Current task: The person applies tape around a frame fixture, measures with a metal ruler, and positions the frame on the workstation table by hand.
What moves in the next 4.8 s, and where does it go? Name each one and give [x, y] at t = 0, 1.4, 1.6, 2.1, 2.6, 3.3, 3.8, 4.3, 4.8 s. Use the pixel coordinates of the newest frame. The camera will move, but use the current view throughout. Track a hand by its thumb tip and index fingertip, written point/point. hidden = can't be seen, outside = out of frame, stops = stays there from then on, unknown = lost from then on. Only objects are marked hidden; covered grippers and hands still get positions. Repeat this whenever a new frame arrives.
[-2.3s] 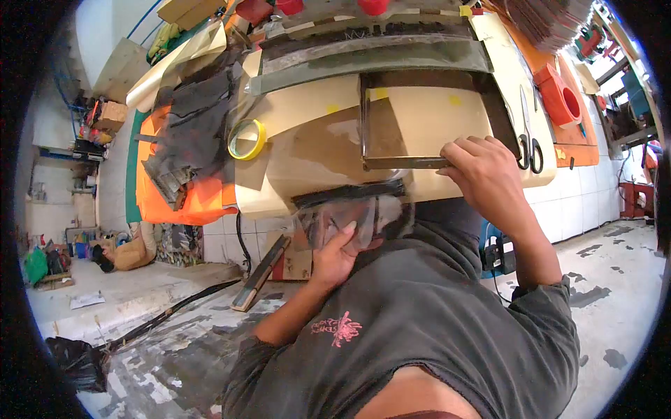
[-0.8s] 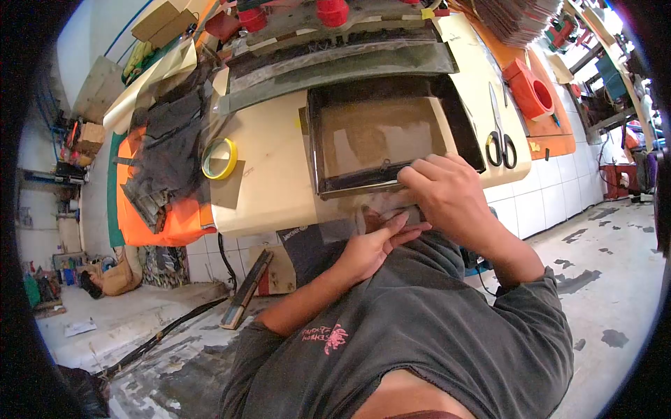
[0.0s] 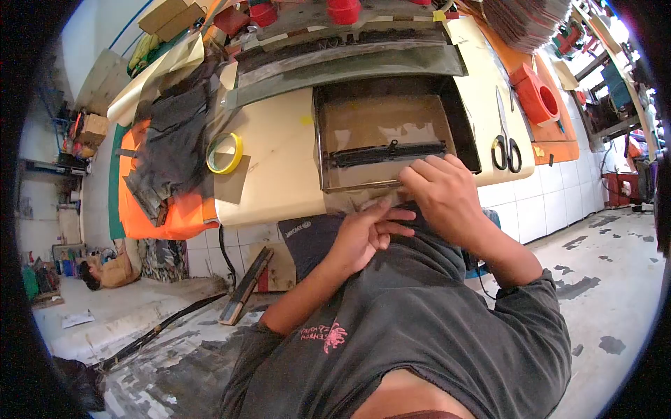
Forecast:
rectangular metal frame: [392, 130] [392, 121] [394, 120] [398, 118] [396, 117] [390, 117] [388, 118] [389, 116] [388, 123]
left hand: [378, 196]/[401, 199] [371, 194]/[395, 202] [371, 193]/[395, 199] [367, 191]/[391, 197] [366, 191]/[389, 197] [371, 193]/[394, 199] [372, 193]/[396, 201] [377, 214]/[390, 234] [291, 156]/[292, 138]
right hand: [410, 191]/[412, 183] [408, 168]/[407, 160] [404, 168]/[405, 159] [405, 170]/[404, 159] [403, 168]/[402, 159] [401, 163]/[398, 153] [404, 163]/[399, 152] [407, 163]/[407, 143] [466, 104]/[460, 105]

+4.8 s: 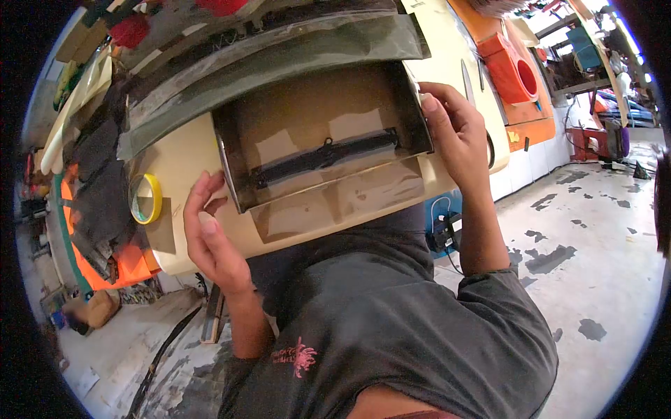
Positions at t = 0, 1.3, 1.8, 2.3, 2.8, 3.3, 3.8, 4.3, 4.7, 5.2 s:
left hand: [201, 215]/[203, 178] [215, 200]/[204, 156] [220, 196]/[205, 153] [223, 193]/[207, 151] [216, 191]/[206, 149] [223, 193]/[208, 149] [222, 192]/[210, 147] [222, 192]/[210, 149] [215, 205]/[206, 165] [265, 214]/[227, 177]
right hand: [427, 97]/[417, 93] [416, 97]/[407, 98] [413, 102]/[408, 99] [417, 101]/[410, 98] [415, 99]/[408, 97] [414, 97]/[406, 96] [414, 98]/[404, 98] [422, 90]/[406, 97] [435, 95]/[417, 89] [425, 160]/[420, 119]

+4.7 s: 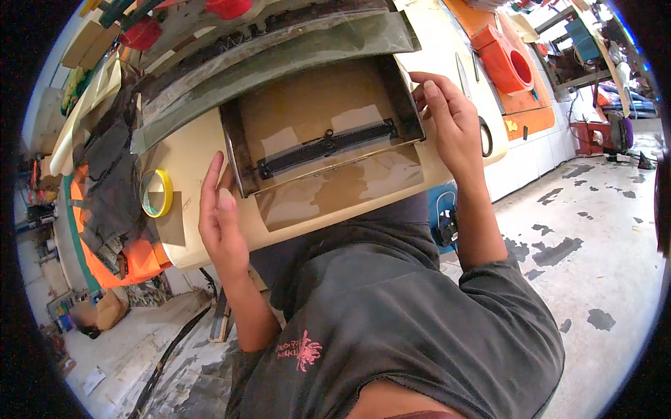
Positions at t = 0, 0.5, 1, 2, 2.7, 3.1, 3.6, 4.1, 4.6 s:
rectangular metal frame: [320, 122] [321, 121] [320, 123] [322, 134] [315, 121] [306, 112] [314, 122] [321, 131] [311, 131]
tinted plastic sheet with zipper: [326, 144] [326, 144] [326, 144] [326, 144] [321, 139] [313, 125] [320, 141] [329, 159] [328, 159]
left hand: [224, 192]/[215, 158] [271, 204]/[235, 170] [266, 201]/[232, 170] [269, 209]/[227, 172] [257, 185]/[239, 167] [247, 168]/[237, 157] [254, 192]/[231, 162] [267, 211]/[240, 183] [273, 212]/[235, 179]
right hand: [428, 85]/[411, 81] [422, 148]/[415, 109] [413, 157]/[412, 102] [411, 160]/[410, 93] [405, 142]/[403, 89] [389, 125]/[392, 73] [402, 146]/[403, 92] [414, 174]/[414, 114] [406, 183]/[420, 128]

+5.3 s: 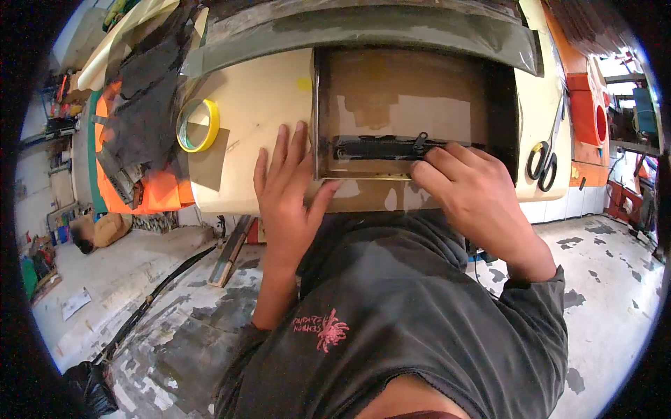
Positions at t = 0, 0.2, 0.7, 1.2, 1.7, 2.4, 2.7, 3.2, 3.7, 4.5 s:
rectangular metal frame: [415, 113] [415, 113] [417, 115] [420, 115] [428, 113] [421, 114] [417, 115] [417, 115] [420, 105] [424, 98]
tinted plastic sheet with zipper: [407, 141] [407, 141] [407, 141] [407, 141] [407, 141] [407, 141] [407, 141] [407, 141] [415, 129] [416, 125]
left hand: [336, 182]/[302, 133] [337, 182]/[303, 133] [335, 181]/[311, 148] [333, 181]/[302, 138] [329, 180]/[298, 138] [338, 181]/[295, 133] [336, 183]/[301, 138] [332, 181]/[316, 150] [339, 164]/[321, 137] [352, 156]/[332, 141]
right hand: [432, 189]/[426, 175] [433, 190]/[425, 175] [429, 193]/[427, 178] [428, 194]/[430, 180] [429, 194]/[430, 177] [513, 137]/[515, 115] [503, 138]/[509, 110] [505, 130]/[507, 106] [507, 108]/[506, 85] [513, 106]/[508, 79]

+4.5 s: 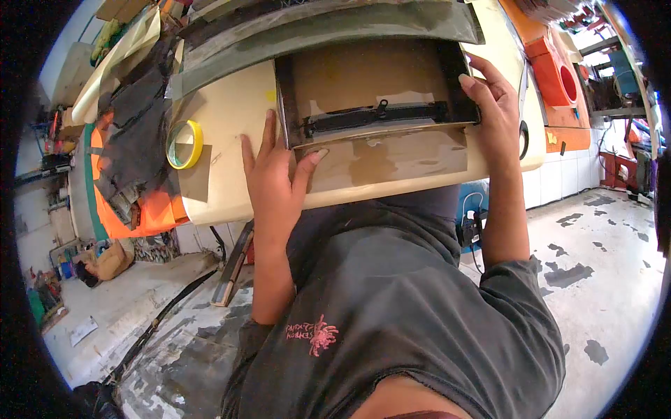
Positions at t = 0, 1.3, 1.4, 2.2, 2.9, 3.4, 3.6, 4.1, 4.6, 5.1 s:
left hand: [320, 153]/[302, 144] [313, 155]/[297, 127] [314, 155]/[297, 127] [312, 155]/[297, 124] [309, 166]/[278, 125] [297, 174]/[276, 148] [294, 202]/[292, 185] [339, 199]/[332, 170] [336, 195]/[333, 169] [331, 193]/[333, 168]
right hand: [464, 79]/[457, 57] [462, 82]/[457, 57] [463, 82]/[457, 57] [461, 83]/[455, 60] [469, 92]/[467, 87] [463, 162]/[470, 141] [463, 182]/[460, 146] [468, 185]/[459, 156] [480, 171]/[470, 158] [480, 171]/[470, 159]

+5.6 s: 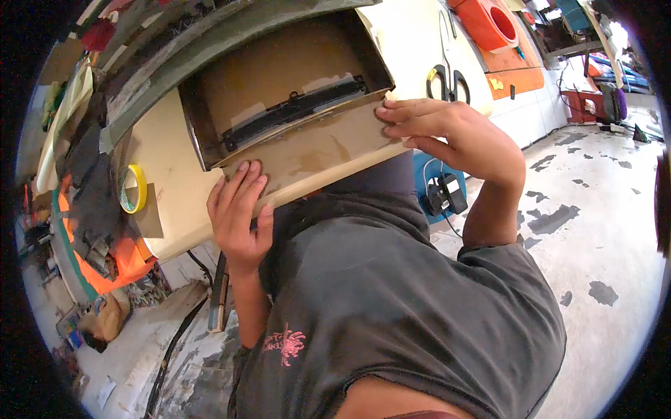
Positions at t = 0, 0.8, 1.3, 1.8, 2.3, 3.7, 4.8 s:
pile of dark plastic sheets: [90, 178] [90, 178] [90, 178] [90, 178] [90, 178] [90, 178] [77, 166]
left hand: [264, 199]/[259, 175] [243, 218]/[246, 204] [209, 198]/[197, 175] [210, 193]/[206, 180] [215, 190]/[213, 180] [119, 244]/[112, 240] [108, 186]/[97, 181]
right hand: [413, 143]/[393, 129] [412, 101]/[406, 91] [399, 55]/[394, 46] stops

